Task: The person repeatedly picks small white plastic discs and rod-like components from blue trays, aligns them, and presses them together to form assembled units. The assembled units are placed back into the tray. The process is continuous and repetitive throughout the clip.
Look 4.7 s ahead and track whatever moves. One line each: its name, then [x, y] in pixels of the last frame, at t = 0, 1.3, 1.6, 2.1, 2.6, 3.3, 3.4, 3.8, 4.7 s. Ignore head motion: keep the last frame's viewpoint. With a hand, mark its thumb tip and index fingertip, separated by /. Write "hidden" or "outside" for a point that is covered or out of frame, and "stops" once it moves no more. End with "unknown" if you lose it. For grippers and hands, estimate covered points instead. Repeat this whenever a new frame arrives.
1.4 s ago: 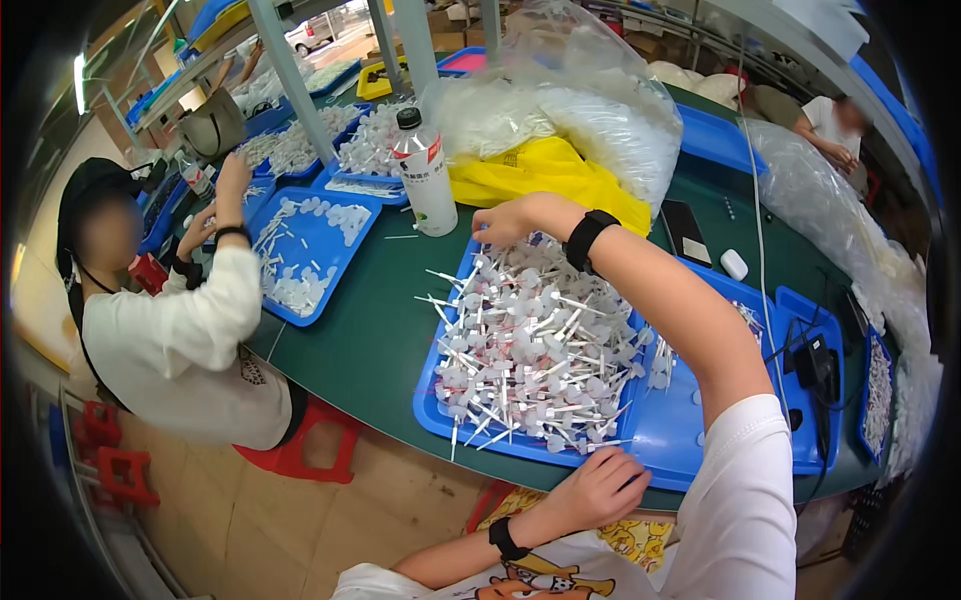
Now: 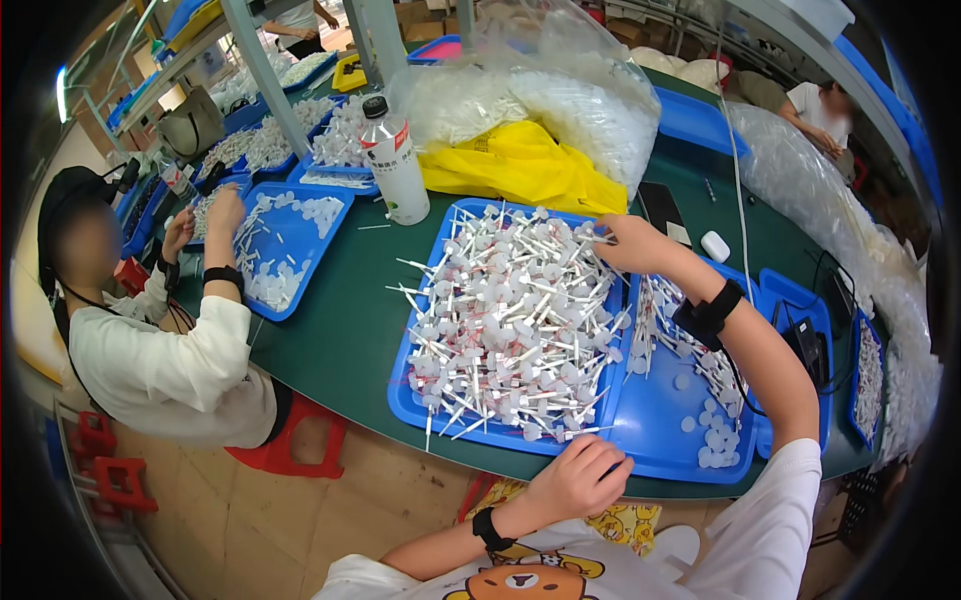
small white plastic disc: hidden hidden hidden [686, 425] [650, 425] [651, 437] [654, 442] [650, 436] [655, 444]
white rod with red wires: hidden hidden hidden [692, 390] [684, 399] [682, 451] [684, 448] [683, 461] [680, 473]
left hand: [617, 475]/[627, 462] [676, 440]/[687, 421] [668, 442]/[681, 423] [681, 440]/[696, 413] [648, 439]/[655, 413] [644, 447]/[655, 419] [644, 453]/[659, 424] [643, 448]/[654, 420] [646, 457]/[660, 430]
right hand: [599, 245]/[598, 233] [713, 450]/[718, 436] [719, 422]/[722, 409] [707, 401]/[712, 385] [694, 407]/[701, 399] [700, 461]/[702, 442] [702, 461]/[704, 439] [700, 480]/[702, 456] [697, 486]/[699, 466]

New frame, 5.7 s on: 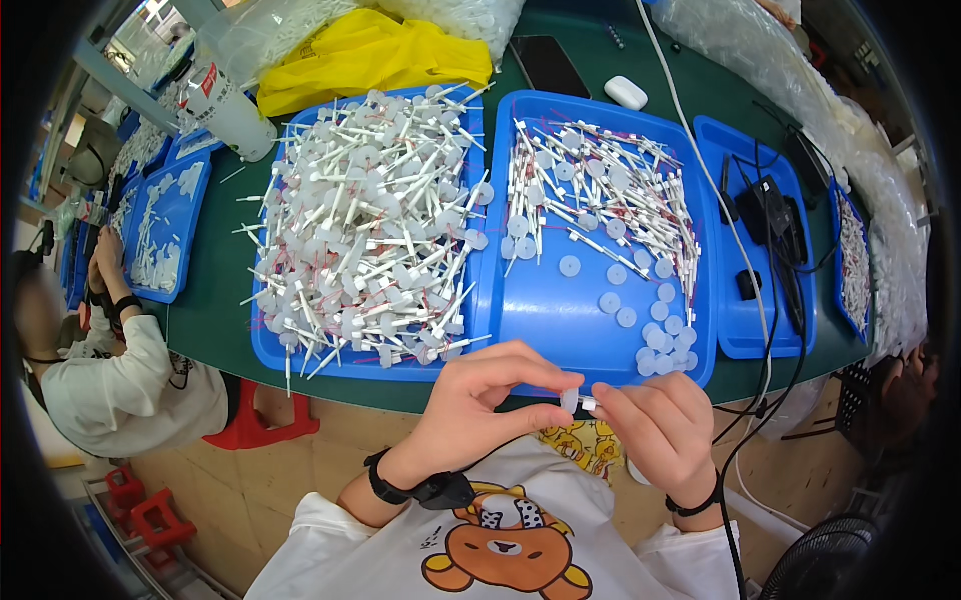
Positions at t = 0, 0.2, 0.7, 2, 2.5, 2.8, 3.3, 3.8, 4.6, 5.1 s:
small white plastic disc: [569, 400] [561, 410] [427, 352] hidden hidden hidden hidden hidden hidden hidden
white rod with red wires: [590, 403] [580, 409] [459, 343] stops
small white plastic disc: [569, 265] [569, 265] [569, 265] hidden [565, 358] [557, 366] [547, 368] [566, 393] [546, 430] [543, 440]
white rod with red wires: [601, 249] [601, 249] [601, 249] [581, 237] [621, 378] [611, 409] [607, 404] [603, 400] [572, 430] [559, 438]
left hand: [556, 420]/[574, 376] [552, 426]/[563, 397] [435, 381]/[423, 355] [555, 333]/[573, 283] [566, 377]/[569, 329] [561, 393]/[563, 342] [560, 392]/[559, 346] [568, 425]/[571, 373] [552, 457]/[547, 409] [539, 467]/[542, 412]
right hand: [601, 414]/[603, 386] [576, 426]/[584, 408] [576, 385]/[580, 349] [598, 244]/[601, 234] [626, 394]/[618, 348] [617, 418]/[597, 370] [623, 412]/[590, 370] [597, 421]/[600, 378] [572, 444]/[581, 417] [563, 454]/[564, 427]

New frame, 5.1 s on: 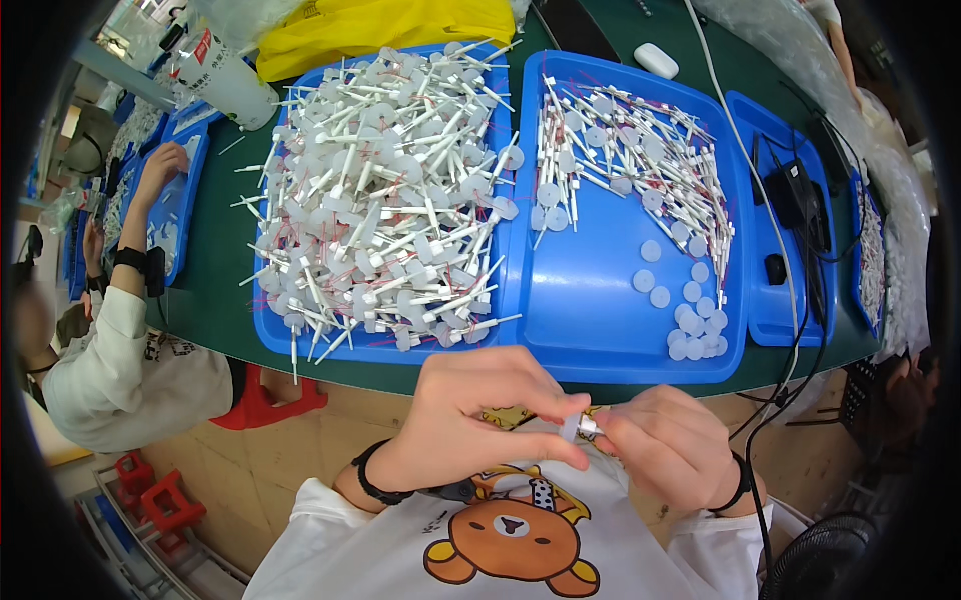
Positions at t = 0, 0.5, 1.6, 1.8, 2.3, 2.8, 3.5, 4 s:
small white plastic disc: [571, 427] [376, 351] hidden hidden hidden hidden hidden hidden
white rod with red wires: [593, 429] [423, 350] hidden hidden hidden hidden hidden hidden
small white plastic disc: [650, 250] [650, 250] [650, 250] [650, 250] [647, 263] [649, 332] [644, 380] [646, 387]
white rod with red wires: hidden hidden hidden hidden [659, 257] [700, 274] [729, 411] [721, 410]
left hand: [571, 459]/[577, 402] [396, 360]/[373, 339] [475, 391]/[493, 366] [605, 353]/[632, 312] [627, 321]/[638, 299] [634, 348]/[655, 310] [626, 419]/[651, 351] [625, 423]/[658, 359]
right hand: [595, 446]/[601, 418] [609, 395]/[619, 358] [688, 348]/[690, 329] [698, 334]/[698, 309] [680, 283]/[680, 262] [702, 292]/[702, 277] [697, 416]/[720, 392] [684, 413]/[714, 389]

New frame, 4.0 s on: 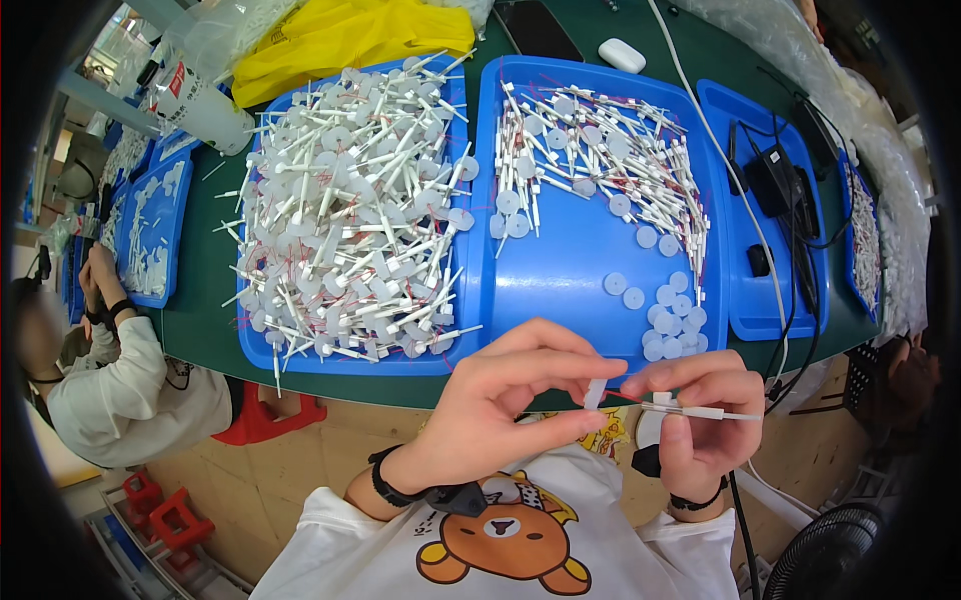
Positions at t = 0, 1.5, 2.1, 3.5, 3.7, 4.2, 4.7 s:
small white plastic disc: [595, 394] [528, 473] hidden hidden hidden hidden hidden
white rod with red wires: [698, 411] [577, 459] [279, 361] hidden hidden hidden hidden
bunch of white rods and discs: [611, 151] [611, 151] [611, 151] [611, 151] [618, 145] [589, 266] [613, 259]
left hand: [589, 428]/[619, 363] [536, 475]/[557, 435] [261, 345]/[251, 328] [568, 334]/[584, 298] [575, 342]/[586, 309] [550, 345]/[564, 327] [555, 339]/[573, 315]
right hand: [650, 417]/[680, 392] [572, 456]/[549, 453] [562, 435]/[548, 411] [643, 303]/[644, 255] [642, 194]/[650, 143] [615, 297]/[599, 243] [605, 193]/[588, 161]

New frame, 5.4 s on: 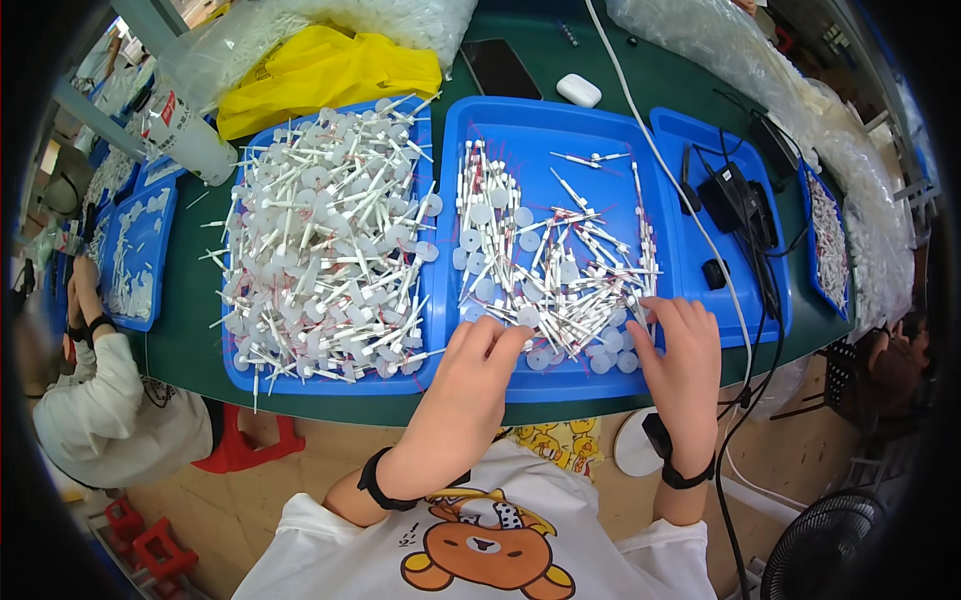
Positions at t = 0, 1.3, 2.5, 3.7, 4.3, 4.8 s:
small white plastic disc: hidden [544, 390] [523, 380] [535, 396] stops
white rod with red wires: [638, 312] [637, 390] [598, 409] stops
left hand: [498, 372]/[528, 337] [546, 412]/[545, 381] [508, 381]/[530, 355] [537, 411]/[536, 375] [540, 417]/[541, 375] [532, 411]/[545, 386]
right hand: [641, 331]/[649, 311] [637, 400]/[646, 377] [594, 421]/[600, 394] [611, 430]/[603, 401] [610, 438]/[604, 404] [605, 431]/[603, 411]

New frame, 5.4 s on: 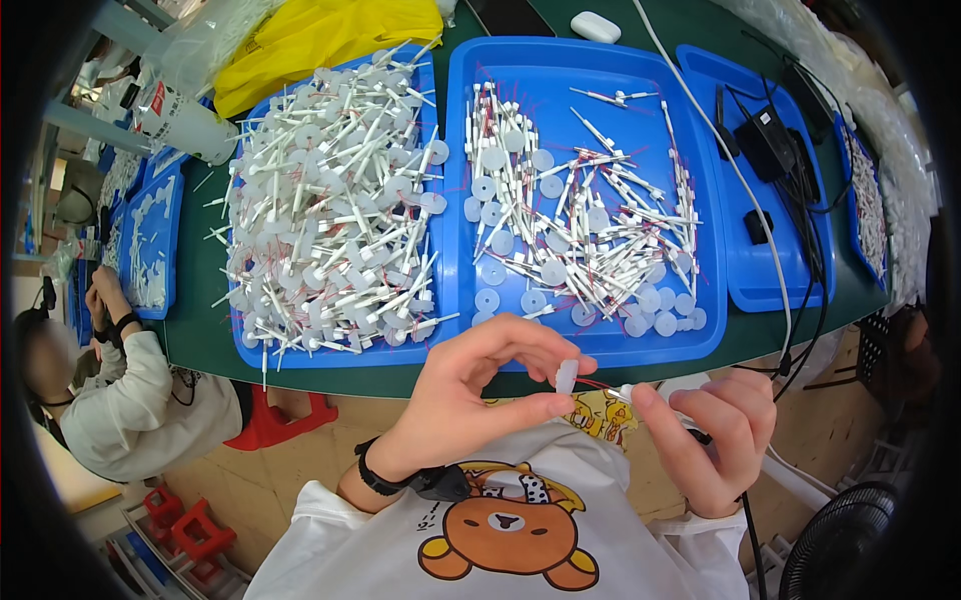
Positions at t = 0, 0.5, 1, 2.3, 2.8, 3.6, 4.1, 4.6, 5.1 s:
small white plastic disc: [566, 378] [582, 404] [569, 421] hidden hidden hidden hidden hidden hidden
white rod with red wires: [632, 396] [608, 409] [590, 426] hidden hidden hidden hidden hidden hidden
white rod with red wires: hidden [522, 319] [522, 319] [522, 319] [522, 319] [499, 320] [609, 362] [696, 348] [701, 347]
left hand: [566, 414]/[564, 353] [577, 440]/[583, 380] [562, 443]/[576, 398] [266, 327]/[250, 300] [449, 345]/[449, 323] [497, 336]/[491, 325] [529, 371]/[534, 334] [534, 331]/[533, 310] [526, 329]/[548, 296]
right hand: [637, 402]/[637, 390] [605, 417]/[616, 386] [591, 437]/[584, 421] [559, 415]/[557, 385] [620, 354]/[621, 337] [635, 310]/[650, 277] [609, 363]/[607, 327] [652, 349]/[671, 317] [648, 347]/[663, 320]

